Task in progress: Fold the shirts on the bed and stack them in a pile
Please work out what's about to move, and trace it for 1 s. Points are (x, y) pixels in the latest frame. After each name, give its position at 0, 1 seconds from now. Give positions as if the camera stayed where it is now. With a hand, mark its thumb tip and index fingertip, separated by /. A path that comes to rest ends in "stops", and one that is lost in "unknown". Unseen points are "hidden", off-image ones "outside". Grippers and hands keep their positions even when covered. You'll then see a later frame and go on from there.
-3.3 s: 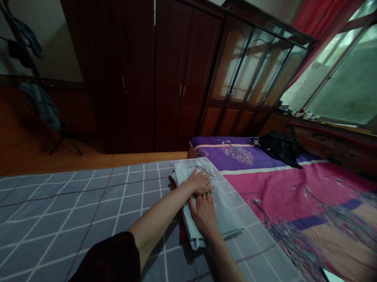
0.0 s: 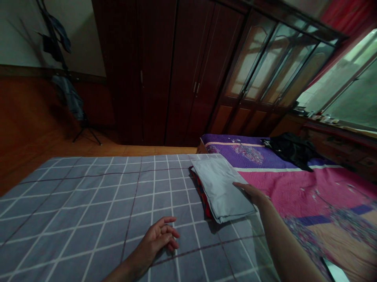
right hand: (233, 185)/(234, 189) (246, 187)/(239, 187)

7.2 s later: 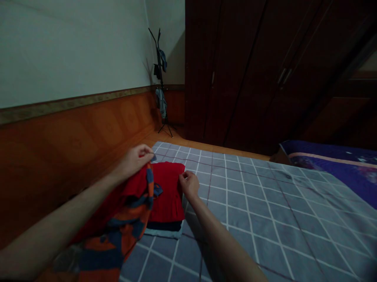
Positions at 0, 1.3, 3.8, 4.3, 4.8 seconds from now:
navy blue shirt: (165, 226) (165, 226) (141, 173) (147, 194) (154, 220)
red shirt: (164, 192) (164, 191) hidden hidden (117, 236)
orange and blue patterned shirt: (121, 231) (123, 236) hidden hidden (108, 243)
left hand: (159, 156)/(156, 158) (168, 178)/(166, 177) unknown
right hand: (180, 175)/(180, 179) (167, 184)/(165, 179) (185, 172)/(181, 172) (182, 182)/(182, 182) (154, 179)/(146, 185)

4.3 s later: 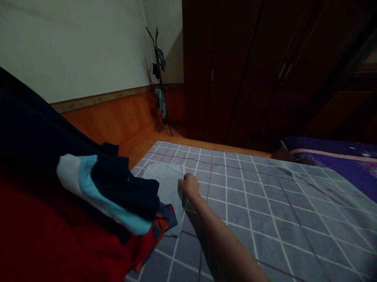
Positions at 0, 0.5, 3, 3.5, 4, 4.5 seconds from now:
light gray T-shirt: (168, 184) (168, 184) (170, 170) stops
navy blue shirt: (145, 192) (152, 217) (142, 192) (147, 193) (152, 193) (159, 194)
red shirt: hidden (114, 234) (161, 199) stops
orange and blue patterned shirt: hidden (108, 240) hidden hidden hidden (145, 191)
right hand: (182, 180)/(182, 180) (151, 177)/(143, 183) unknown

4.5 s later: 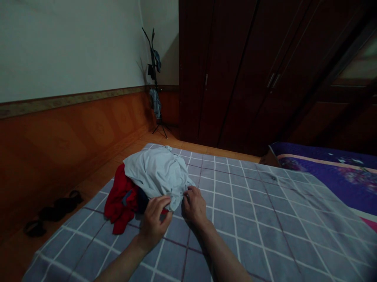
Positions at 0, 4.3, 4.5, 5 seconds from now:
light gray T-shirt: (158, 174) (233, 219) (217, 211) (211, 219)
left hand: (167, 208)/(171, 201) (185, 139)/(186, 137) (189, 145)/(187, 145) (175, 173)/(177, 168)
right hand: (186, 198)/(183, 193) (308, 151)/(309, 156) (262, 155)/(263, 156) (249, 187)/(251, 181)

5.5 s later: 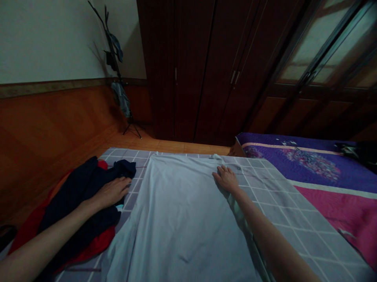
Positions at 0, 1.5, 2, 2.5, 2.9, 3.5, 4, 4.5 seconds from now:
light gray T-shirt: (183, 223) (183, 223) (177, 241) (180, 244) (179, 242) (182, 244) (183, 249) (175, 248)
left hand: (128, 188)/(131, 185) (114, 253)/(113, 252) unknown
right hand: (214, 174)/(217, 168) outside outside outside outside outside outside outside

